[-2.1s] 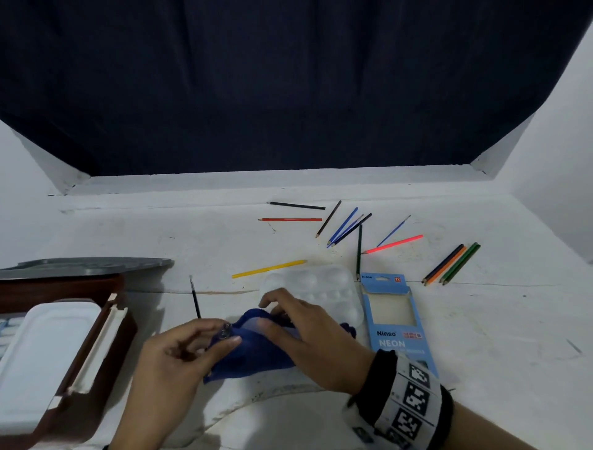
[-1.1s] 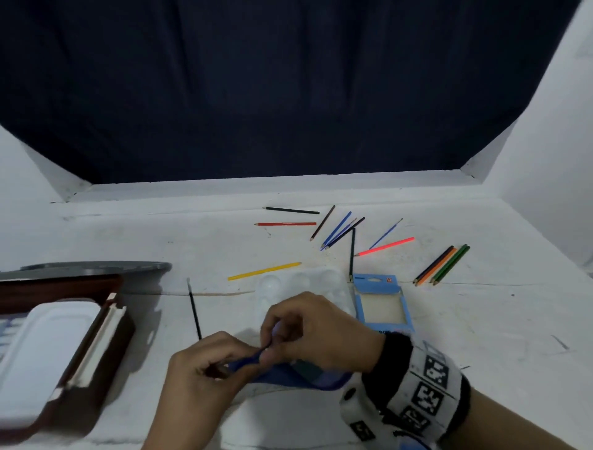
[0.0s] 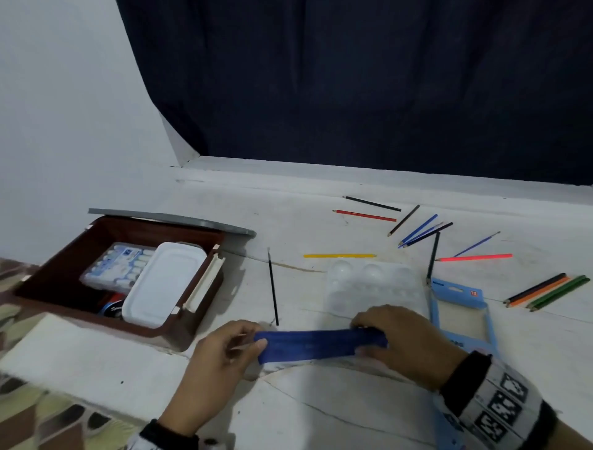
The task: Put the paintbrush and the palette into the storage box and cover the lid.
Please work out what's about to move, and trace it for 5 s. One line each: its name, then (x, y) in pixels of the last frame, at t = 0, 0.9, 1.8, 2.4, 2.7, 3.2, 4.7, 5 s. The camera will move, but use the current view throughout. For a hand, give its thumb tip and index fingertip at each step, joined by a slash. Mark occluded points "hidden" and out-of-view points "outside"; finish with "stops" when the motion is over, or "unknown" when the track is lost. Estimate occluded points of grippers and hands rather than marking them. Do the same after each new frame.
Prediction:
blue zip pouch: (317, 344) (151, 272) (102, 311) (105, 293) (114, 305) (111, 313) stops
small tub with white lid: (164, 283) (164, 283) (163, 271) (175, 257) (177, 260) (176, 277) stops
left hand: (263, 345)/(268, 340) (98, 279)/(135, 247) (109, 267)/(156, 267) (124, 238)/(143, 248) (119, 242)/(145, 252) (97, 273)/(143, 271) (223, 322)/(229, 313) (319, 314)/(321, 309)
right hand: (349, 352)/(349, 335) (187, 258)/(168, 255) (131, 272)/(129, 274) (123, 274)/(123, 265) (139, 303)/(121, 302) (125, 283)/(140, 263) (329, 365)/(333, 352) (435, 374)/(436, 363)

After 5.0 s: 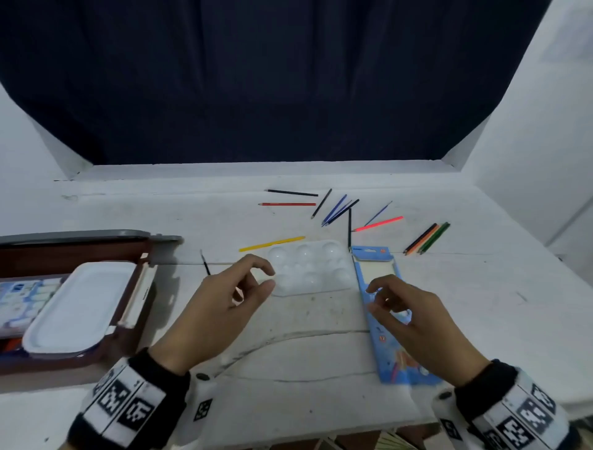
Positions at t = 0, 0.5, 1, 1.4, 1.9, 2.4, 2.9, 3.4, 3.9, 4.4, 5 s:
blue coloured pencil box: (389, 315) (389, 315) (389, 315) (389, 315) (389, 315) (389, 315) (376, 297) (378, 300) (387, 308) (392, 304) (391, 300)
yellow pencil: (271, 244) (271, 244) (287, 243) (286, 224) (355, 242) (377, 254) (368, 246) (362, 252) (358, 255) (362, 253) (366, 244)
dark green pencil: (349, 229) (349, 229) (346, 227) (339, 231) (410, 220) (408, 247) (392, 251) (379, 256) (369, 269) (374, 279) (374, 279)
left hand: (272, 285)/(274, 280) (277, 232)/(278, 229) (276, 240)/(279, 238) (277, 227)/(280, 225) (365, 235)/(365, 232) (387, 242)/(379, 246) (380, 238)/(366, 239) (370, 260)/(357, 241) (380, 296)/(350, 286) (386, 290)/(359, 268) (411, 246)/(410, 248)
right hand: (370, 308)/(369, 298) (365, 234)/(357, 235) (356, 230)/(339, 229) (358, 243)/(335, 229) (409, 213)/(411, 211) (409, 235)/(406, 236) (388, 240)/(390, 240) (381, 255)/(371, 244) (374, 277)/(362, 261) (401, 268)/(381, 266) (447, 248)/(430, 245)

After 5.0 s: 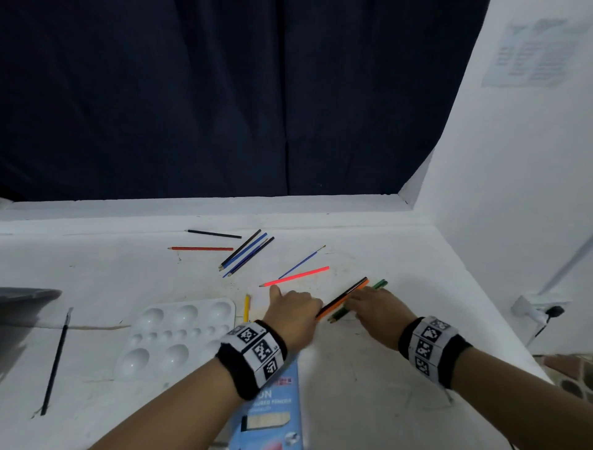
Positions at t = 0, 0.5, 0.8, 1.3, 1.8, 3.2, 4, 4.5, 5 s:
orange pencil: (343, 301) (345, 302) (341, 304) (326, 303) (248, 295) (250, 362) stops
bright green pencil: (361, 299) (354, 317) (373, 360) (351, 367) (312, 322) (257, 348) (254, 363) stops
navy pencil: (341, 297) (342, 299) (338, 299) (321, 289) (321, 289) (321, 289) (321, 289) (322, 287) (332, 295)
brown pencil: (357, 299) (350, 317) (371, 362) (335, 368) (335, 368) hidden (331, 370) (357, 342) (392, 305)
left hand: (311, 314)/(312, 316) (314, 314)/(315, 311) (314, 316)/(309, 318) (300, 299)/(294, 307) (220, 245)/(227, 245) (237, 388)/(233, 364) (243, 375)/(239, 365) (303, 302)/(299, 294) (299, 298)/(295, 299)
right hand: (365, 314)/(347, 309) (362, 319)/(363, 313) (353, 334)/(366, 332) (339, 339)/(351, 340) (309, 291)/(316, 303) (259, 350)/(254, 327) (305, 332)/(313, 331) (348, 329)/(360, 338) (393, 301)/(391, 308)

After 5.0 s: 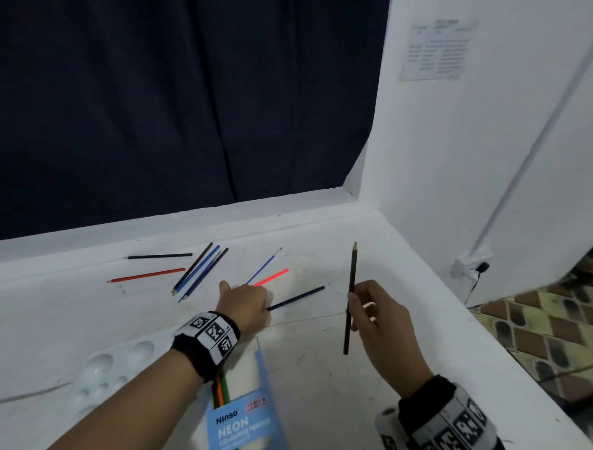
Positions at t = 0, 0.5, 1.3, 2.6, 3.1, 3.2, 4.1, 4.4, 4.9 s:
navy pencil: (295, 298) (218, 335) (221, 352) (231, 384) hidden hidden hidden hidden (218, 387)
brown pencil: (350, 299) (293, 287) (257, 332) (235, 357) (227, 368) (225, 370) (220, 385) stops
left hand: (262, 308)/(258, 311) (188, 299)/(194, 300) (208, 306)/(212, 294) (229, 423)/(221, 371) (218, 424)/(213, 370) (215, 430)/(215, 368) (215, 427)/(214, 364) (218, 428)/(216, 365) (202, 404)/(213, 368)
right hand: (350, 296)/(350, 303) (294, 282)/(295, 289) (255, 331)/(257, 330) (232, 355)/(237, 353) (227, 365)/(223, 355) (223, 368)/(221, 359) (225, 397)/(217, 386) (223, 401)/(217, 396) (231, 316)/(224, 314)

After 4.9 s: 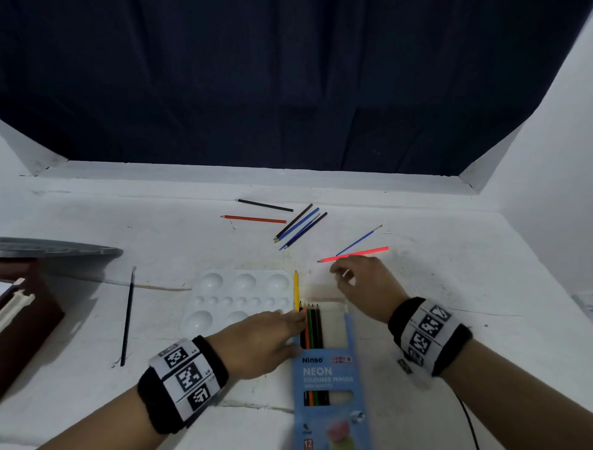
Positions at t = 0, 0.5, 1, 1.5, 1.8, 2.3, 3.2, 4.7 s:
neon pink pencil: (354, 254) (353, 254) (342, 251) (348, 250) (358, 273) (350, 295) (350, 295) (328, 335)
dark purple pencil: (306, 230) (306, 230) (306, 230) (310, 230) (309, 232) (309, 301) (325, 325) (322, 335)
left hand: (303, 345)/(311, 316) (302, 304)/(314, 291) (293, 237)/(287, 237) (296, 237)/(288, 236) (290, 213)/(290, 224) (286, 257)/(294, 261) (337, 324)/(333, 301) (313, 350)/(318, 312)
right hand: (338, 275)/(330, 271) (351, 262)/(338, 257) (349, 250)/(344, 249) (353, 256)/(350, 254) (363, 261)/(362, 261) (360, 278)/(357, 278) (355, 277)/(356, 272) (343, 338)/(329, 342)

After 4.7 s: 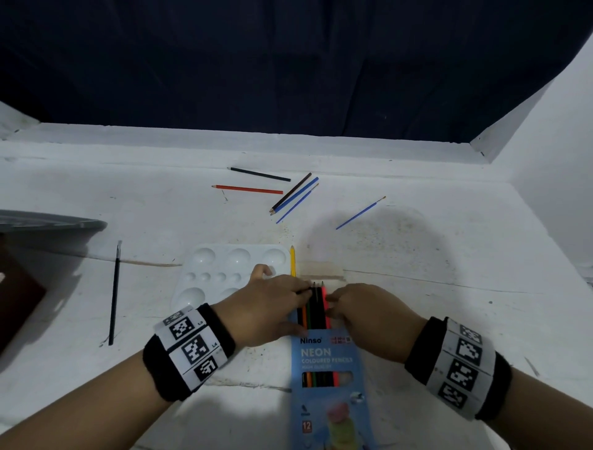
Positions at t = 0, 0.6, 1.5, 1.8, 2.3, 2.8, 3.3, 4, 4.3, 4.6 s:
blue coloured pencil box: (326, 351) (316, 284) (316, 284) (316, 284) (316, 284) (316, 284) (326, 345) stops
dark reddish-brown pencil: (291, 191) (291, 191) (281, 189) (284, 155) (320, 244) (329, 289) (331, 305) (331, 310) stops
blue pencil: (296, 195) (296, 195) (299, 194) (333, 154) (366, 257) (354, 273) (349, 275) (338, 292) (333, 306) (338, 307)
thin blue paintbrush: (296, 204) (296, 204) (310, 222) (329, 230) stops
left hand: (311, 328)/(316, 289) (257, 202)/(253, 209) (268, 189)/(263, 191) (258, 125)/(262, 131) (295, 199)/(304, 199) (328, 251)/(329, 247) (338, 303)/(322, 278) (319, 320)/(318, 298) stops
right hand: (342, 316)/(327, 320) (300, 207)/(292, 206) (308, 195)/(300, 190) (335, 155)/(335, 156) (374, 239)/(376, 224) (354, 264)/(361, 222) (349, 262)/(353, 221) (341, 307)/(330, 284) (350, 328)/(337, 301) (342, 313)/(338, 315)

